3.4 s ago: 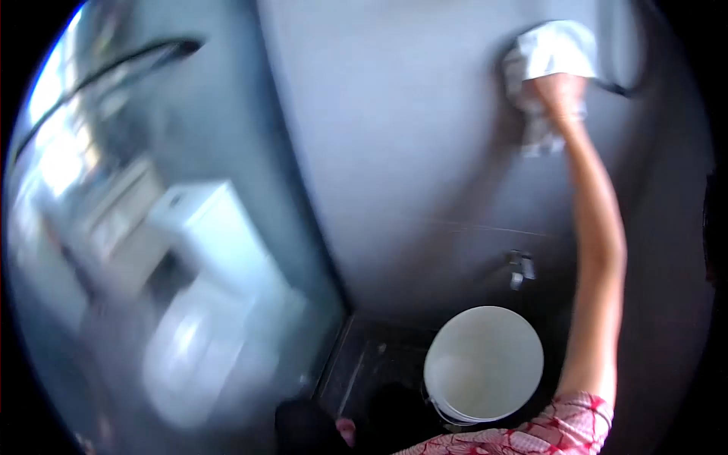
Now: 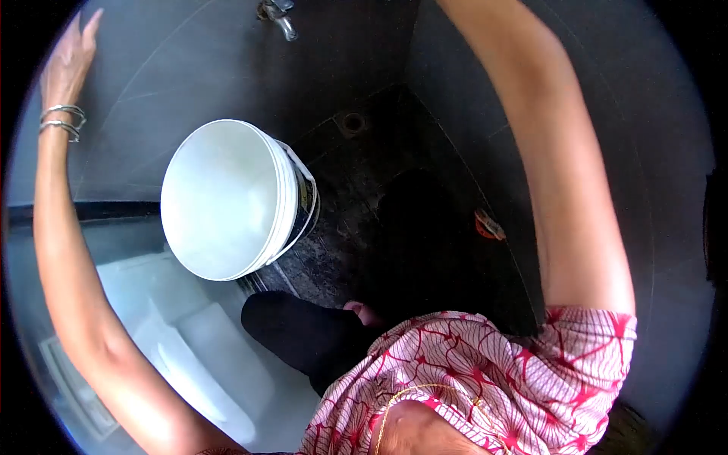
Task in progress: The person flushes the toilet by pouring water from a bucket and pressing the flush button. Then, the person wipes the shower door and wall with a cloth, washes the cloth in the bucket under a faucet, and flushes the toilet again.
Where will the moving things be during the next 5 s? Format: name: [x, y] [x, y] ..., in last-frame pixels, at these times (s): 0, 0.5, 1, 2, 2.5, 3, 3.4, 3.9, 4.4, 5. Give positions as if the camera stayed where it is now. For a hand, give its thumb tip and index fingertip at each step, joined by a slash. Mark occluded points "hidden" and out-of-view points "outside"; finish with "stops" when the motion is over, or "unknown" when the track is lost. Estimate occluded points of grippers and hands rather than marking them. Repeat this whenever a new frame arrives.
white cloth: hidden hidden outside hidden hidden [368, 21] outside hidden hidden [424, 29]

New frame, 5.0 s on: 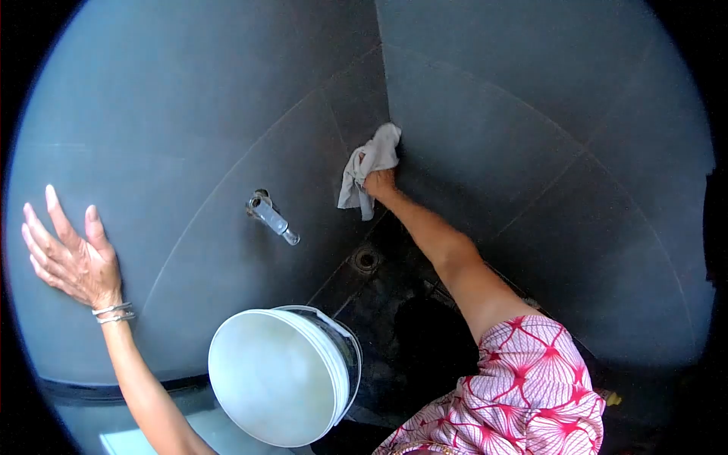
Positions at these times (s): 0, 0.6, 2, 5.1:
white cloth: [367, 166] [258, 87] [102, 54] [281, 238]
white plastic bucket: [283, 375] [283, 375] [283, 375] [296, 296]
left hand: [92, 204]/[51, 180] [92, 238]/[52, 209] unknown
right hand: [355, 158]/[366, 136] [178, 111]/[207, 64] unknown

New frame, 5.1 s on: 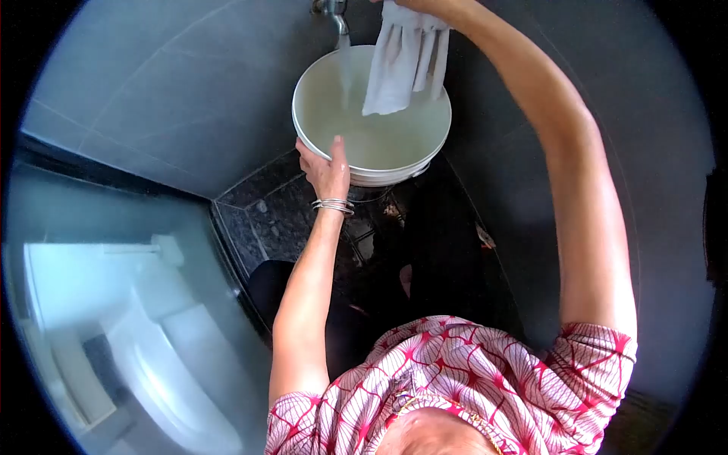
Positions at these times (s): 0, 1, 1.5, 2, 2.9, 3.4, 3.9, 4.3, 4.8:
white cloth: [406, 55] [374, 62] [343, 103] [300, 71] [370, 103] [345, 106] [331, 95] [371, 96] [373, 106]
left hand: [338, 139]/[302, 136] [364, 103]/[365, 94] [341, 59]/[348, 59] [328, 64]/[348, 55] [347, 86]/[363, 85] [341, 84]/[354, 86] [334, 79]/[353, 77] [348, 87]/[369, 96] [366, 93]/[385, 93]
right hand: outside [368, 11]/[363, 21] [350, 77]/[349, 81] [299, 72]/[312, 75] [366, 85]/[367, 75] [335, 86]/[340, 85] [313, 96]/[327, 100] [382, 55]/[390, 55] [334, 131]/[351, 137]

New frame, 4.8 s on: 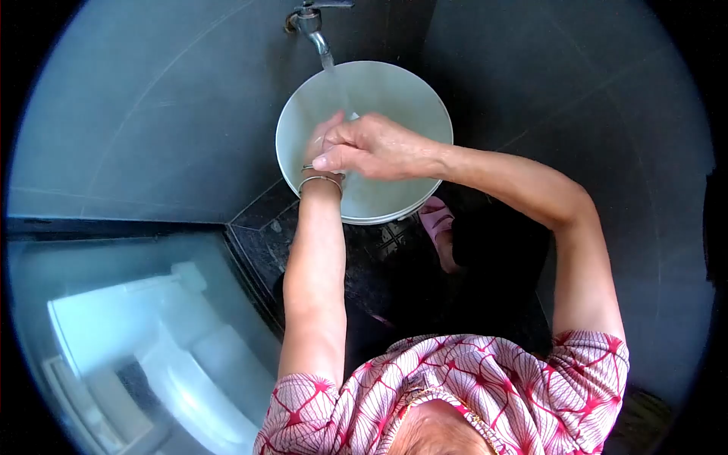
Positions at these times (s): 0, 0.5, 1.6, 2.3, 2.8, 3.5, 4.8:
white cloth: [347, 127] [347, 141] [335, 139] [369, 172] [370, 157] [269, 64] [209, 166]
left hand: [335, 114]/[353, 109] [316, 115]/[348, 110] [314, 140]/[329, 117] [344, 164]/[375, 158] [376, 143]/[384, 158] [159, 100]/outside [153, 185]/[181, 175]
right hand: [322, 165]/[337, 164] [337, 53]/[340, 59] [335, 102]/[317, 123] [342, 145]/[338, 148] [330, 137]/[330, 138] outside [167, 117]/[192, 92]

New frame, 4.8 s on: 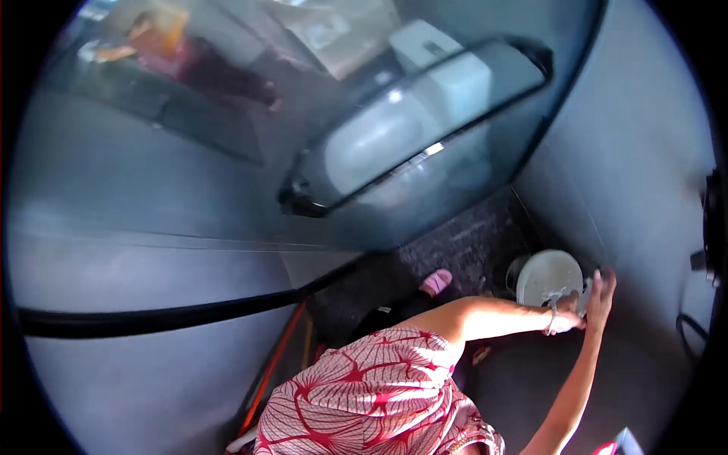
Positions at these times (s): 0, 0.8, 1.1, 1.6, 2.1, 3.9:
white cloth: [582, 299] [345, 301] [254, 299] [240, 283] [229, 213] hidden
left hand: [584, 315]/[583, 293] [330, 298]/[343, 298] [246, 300]/[256, 300] [234, 287]/[241, 285] [220, 214]/[226, 215] unknown
right hand: [599, 275]/[606, 268] [412, 298]/[410, 288] [311, 273]/[312, 271] [320, 231]/[325, 237] [368, 194]/[368, 191] unknown

